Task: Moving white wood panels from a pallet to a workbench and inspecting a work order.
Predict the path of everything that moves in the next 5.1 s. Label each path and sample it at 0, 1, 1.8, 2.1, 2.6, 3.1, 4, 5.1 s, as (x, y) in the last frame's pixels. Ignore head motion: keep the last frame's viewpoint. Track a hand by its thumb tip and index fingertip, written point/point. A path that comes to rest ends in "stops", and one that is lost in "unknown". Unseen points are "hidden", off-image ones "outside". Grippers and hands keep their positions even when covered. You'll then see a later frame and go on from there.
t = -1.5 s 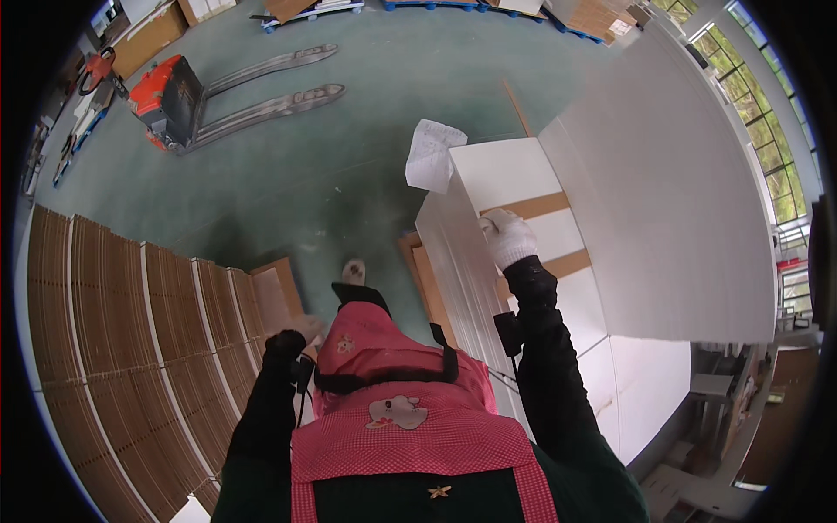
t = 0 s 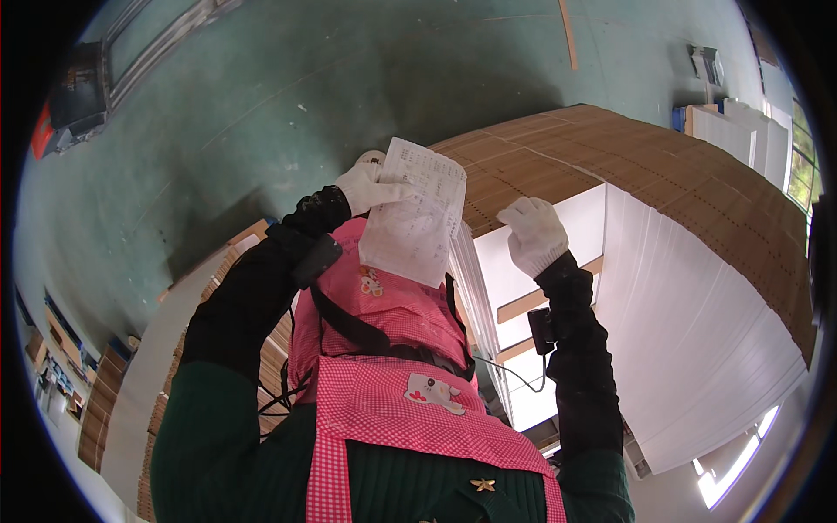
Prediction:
crumpled white work order sheet: (415, 212) (672, 286) (638, 454) (662, 432) (616, 450) (606, 471) (601, 472) (652, 436)
left hand: (409, 192)/(413, 185) (638, 270)/(634, 251) (668, 429)/(649, 426) (678, 417)/(673, 413) (629, 442)/(627, 440) (615, 463)/(614, 460) (611, 465)/(608, 463) (652, 419)/(651, 417)
right hand: (523, 230)/(509, 219) (677, 313)/(650, 286) (619, 458)/(618, 451) (645, 446)/(643, 441) (605, 462)/(604, 458) (592, 478)/(590, 474) (591, 478)/(591, 475) (617, 453)/(617, 451)

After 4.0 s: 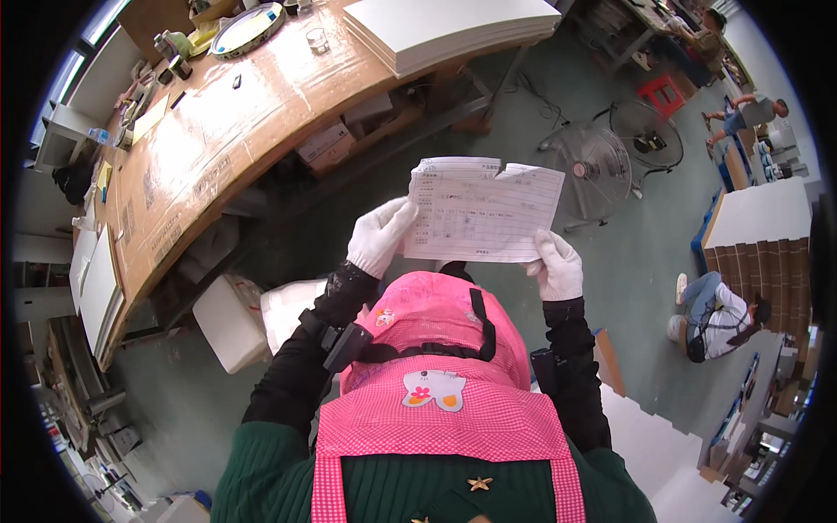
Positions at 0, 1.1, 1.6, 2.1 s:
crumpled white work order sheet: (483, 211) (186, 120) (147, 124) (147, 120)
left hand: (412, 209)/(417, 207) (175, 153)/(180, 155) (143, 151)/(148, 150) (143, 139)/(149, 139)
right hand: (542, 235)/(530, 232) (349, 69)/(346, 80) (196, 62)/(207, 57) (162, 68)/(164, 55)

